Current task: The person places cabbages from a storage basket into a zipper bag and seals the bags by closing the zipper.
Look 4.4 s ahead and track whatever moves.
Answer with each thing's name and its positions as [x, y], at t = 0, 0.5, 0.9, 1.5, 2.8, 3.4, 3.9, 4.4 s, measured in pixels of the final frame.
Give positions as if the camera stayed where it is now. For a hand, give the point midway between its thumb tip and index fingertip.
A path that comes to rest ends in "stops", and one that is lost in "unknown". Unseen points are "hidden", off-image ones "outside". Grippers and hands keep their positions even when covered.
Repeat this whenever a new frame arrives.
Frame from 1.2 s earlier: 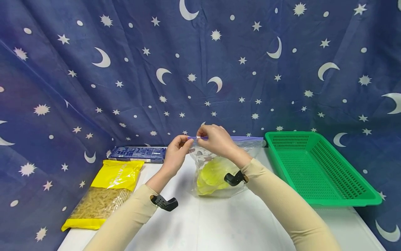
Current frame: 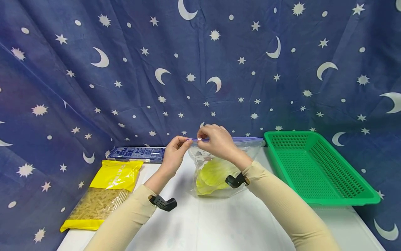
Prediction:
right hand: [200, 141] [202, 141] [206, 141] [212, 141] [232, 141] [240, 141] [249, 141] [254, 141]

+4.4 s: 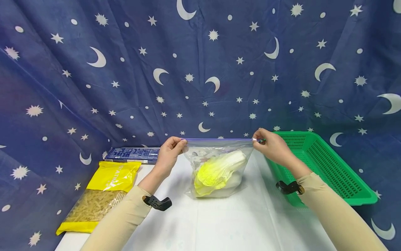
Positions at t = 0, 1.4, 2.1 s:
clear zipper bag with cabbage: [219, 167] [203, 151] [205, 174]
left hand: [185, 142] [168, 139] [172, 187]
right hand: [253, 141] [235, 138] [240, 184]

